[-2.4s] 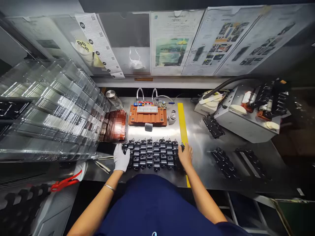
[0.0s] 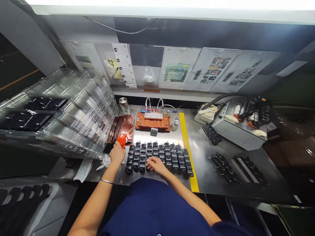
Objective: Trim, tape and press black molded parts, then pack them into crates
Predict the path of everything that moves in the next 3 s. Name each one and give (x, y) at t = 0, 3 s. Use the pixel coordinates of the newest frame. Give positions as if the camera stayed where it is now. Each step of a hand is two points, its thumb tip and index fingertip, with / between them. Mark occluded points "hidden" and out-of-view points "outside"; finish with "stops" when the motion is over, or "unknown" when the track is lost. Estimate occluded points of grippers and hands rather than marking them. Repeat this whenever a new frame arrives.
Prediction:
red air blow gun: (122, 140) (64, 189)
clear glass water bottle: (125, 108) outside
left hand: (124, 148)/(119, 144) outside

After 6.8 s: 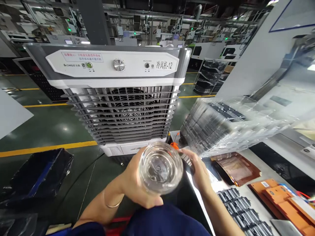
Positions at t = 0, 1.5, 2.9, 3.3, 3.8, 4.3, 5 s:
clear glass water bottle: (160, 169) (266, 223) (260, 157) stops
silver bottle lid: hidden outside (272, 153) (274, 151) stops
amber tape strip: hidden hidden hidden (255, 170) (248, 175) (283, 201) outside
left hand: (163, 197)/(161, 152) (274, 235)/(259, 200) (271, 163)/(259, 149) (258, 164)/(252, 157) (242, 162)/(236, 167) (280, 201)/(282, 206) (271, 181)/(262, 181)

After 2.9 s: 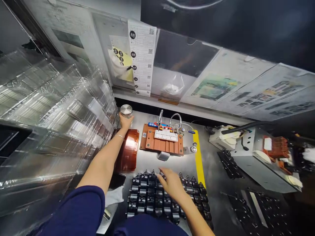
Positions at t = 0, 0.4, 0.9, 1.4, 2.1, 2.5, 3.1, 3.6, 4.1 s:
amber tape strip: hidden (128, 142) (124, 167) (146, 211) (181, 189) (208, 169) (204, 163) (195, 164) (177, 146)
left hand: (133, 117)/(121, 111) (124, 140)/(118, 135) (112, 161)/(116, 165) (143, 199)/(146, 198) (132, 170)/(131, 170) (139, 145)/(136, 138) (193, 137)/(194, 138) (188, 140)/(189, 141) (162, 136)/(164, 146)
right hand: (158, 175)/(156, 169) (124, 174)/(122, 162) (133, 188)/(127, 185) (141, 199)/(140, 193) (185, 181)/(184, 182) (199, 171)/(194, 171) (199, 169)/(194, 168) (193, 168)/(190, 169) (183, 148)/(181, 148)

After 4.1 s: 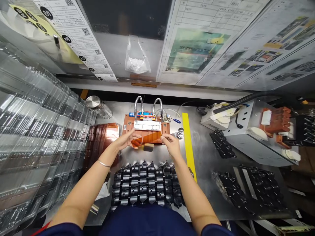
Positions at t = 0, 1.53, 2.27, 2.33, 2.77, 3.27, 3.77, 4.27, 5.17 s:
amber tape strip: (147, 138) (147, 127) stops
black molded part: hidden hidden hidden hidden hidden hidden (182, 187) (191, 189) (144, 140)
left hand: (138, 127)/(142, 138) (138, 127)/(131, 129) (129, 134)/(128, 135) (129, 134)/(128, 135) (131, 131)/(130, 133) (128, 130)/(128, 131) (129, 132)/(128, 133) (127, 130)/(128, 131) (141, 143)/(141, 138)
right hand: (161, 137)/(161, 137) (159, 129)/(161, 133) (164, 142)/(164, 143) (162, 139)/(163, 141) (163, 133)/(164, 135) (159, 137)/(160, 138) (164, 140)/(165, 138) (188, 194)/(188, 188) (147, 143)/(144, 139)

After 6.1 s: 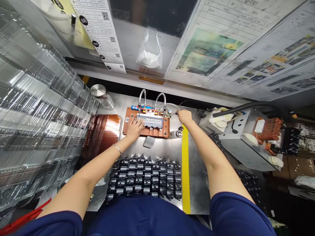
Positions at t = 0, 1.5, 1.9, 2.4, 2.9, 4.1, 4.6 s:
black molded part: (150, 123) (21, 212) outside outside hidden hidden hidden
right hand: (179, 116)/(177, 117) (136, 200)/(135, 181) (123, 204)/(122, 191) (101, 162)/(101, 152) (119, 181)/(116, 177) unknown

